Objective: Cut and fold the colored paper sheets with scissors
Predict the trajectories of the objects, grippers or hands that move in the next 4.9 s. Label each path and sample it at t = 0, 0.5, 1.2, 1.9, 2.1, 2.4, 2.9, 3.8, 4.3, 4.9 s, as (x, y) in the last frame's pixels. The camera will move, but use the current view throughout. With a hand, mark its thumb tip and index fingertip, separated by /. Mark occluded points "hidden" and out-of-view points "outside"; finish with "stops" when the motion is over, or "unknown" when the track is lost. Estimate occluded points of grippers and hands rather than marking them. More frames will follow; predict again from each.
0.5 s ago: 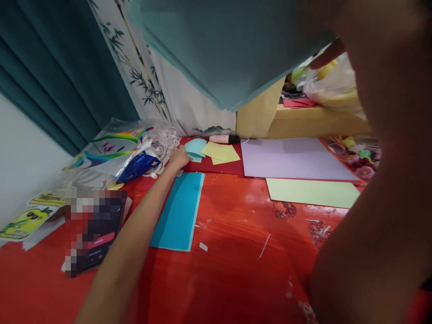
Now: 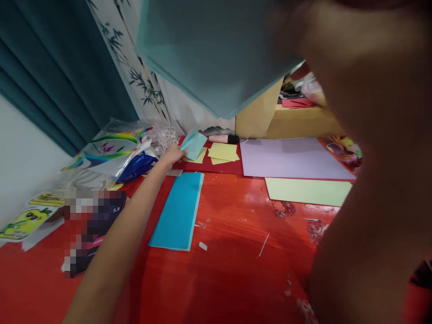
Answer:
stack of light blue paper squares: hidden hidden (277, 284) (302, 303) (285, 284) (279, 273) (280, 225) (288, 244) (285, 241) (283, 233)
few light blue paper squares: (194, 145) (219, 186) (246, 211) (279, 273) hidden hidden hidden hidden hidden hidden
left hand: (188, 154)/(188, 156) (209, 202)/(199, 201) (226, 192)/(229, 202) outside/(295, 297) outside/(302, 308) outside/(291, 292) (267, 261)/(249, 214) (274, 255)/(264, 213) (271, 250)/(269, 215) (232, 167)/(227, 158)

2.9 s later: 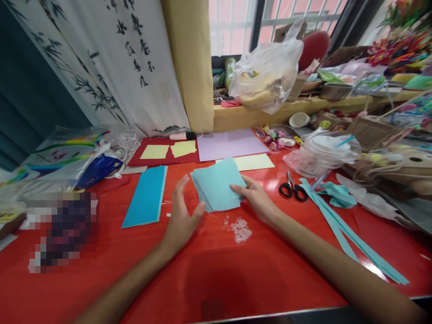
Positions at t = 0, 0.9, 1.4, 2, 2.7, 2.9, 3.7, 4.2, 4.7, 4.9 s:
stack of light blue paper squares: (219, 185) (220, 193) (220, 192) (223, 191) (225, 191) (225, 194) (224, 191) (228, 197) (236, 203) (238, 202)
bunch of yellow paper squares: (184, 148) (184, 148) (184, 148) (186, 148) (178, 144) (161, 150) (157, 147) (218, 181) (219, 183) (221, 185)
left hand: (205, 202)/(192, 179) (210, 198)/(200, 174) (208, 197)/(204, 176) (188, 157)/(184, 151) (170, 143)/(173, 142) (156, 153)/(157, 153) (161, 137)/(159, 137) (214, 180)/(215, 179) (212, 188)/(210, 179) (213, 192)/(213, 180)
right hand: (232, 186)/(227, 181) (230, 195)/(235, 181) (232, 194)/(232, 189) (233, 190)/(230, 183) (233, 185)/(230, 181) (230, 186)/(232, 189) (232, 184)/(231, 179) (238, 178)/(227, 181) (236, 186)/(234, 180) (235, 185)/(235, 174)

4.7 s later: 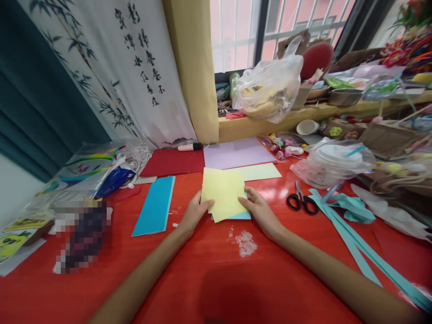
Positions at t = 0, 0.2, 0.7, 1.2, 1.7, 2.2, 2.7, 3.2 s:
stack of light blue paper squares: (240, 214) (242, 213) (228, 184) (232, 194) (231, 190) (232, 191) (227, 191) hidden
bunch of yellow paper squares: (223, 193) (225, 195) (227, 201) (227, 204) (227, 200) (228, 201) (224, 201) (222, 193)
left hand: (215, 199)/(214, 189) (216, 203)/(217, 191) (218, 205)/(214, 189) (216, 207)/(216, 191) (219, 206)/(214, 187) (212, 203)/(215, 186) (212, 199)/(208, 183) (200, 188)/(202, 183)
right hand: (239, 197)/(238, 191) (238, 196)/(238, 184) (239, 200)/(238, 195) (237, 206)/(247, 180) (237, 202)/(240, 185) (237, 203)/(238, 190) (238, 202)/(236, 198) (237, 202)/(238, 206)

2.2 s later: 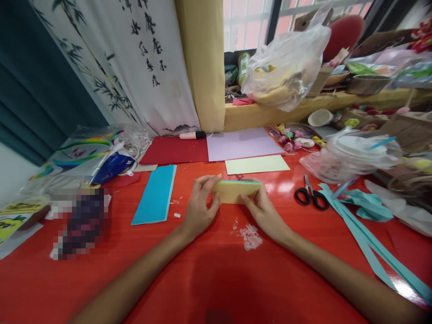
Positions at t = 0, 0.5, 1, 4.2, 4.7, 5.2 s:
bunch of yellow paper squares: (237, 193) (233, 193) (233, 186) hidden (269, 163) (229, 168)
stack of peach and green paper sheets: hidden hidden hidden (171, 169) (220, 228) (220, 228)
left hand: (217, 194)/(221, 175) (217, 190)/(213, 173) (204, 178)/(206, 172) (183, 158)/(194, 154) (244, 193)/(242, 195) (218, 172)/(219, 166)
right hand: (243, 195)/(245, 181) (244, 194)/(242, 190) (243, 194)/(244, 198) unknown

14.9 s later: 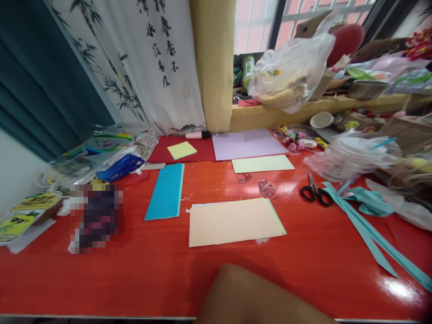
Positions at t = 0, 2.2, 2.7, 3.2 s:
small red paper piece: (136, 177) (136, 177) (136, 177) (157, 168)

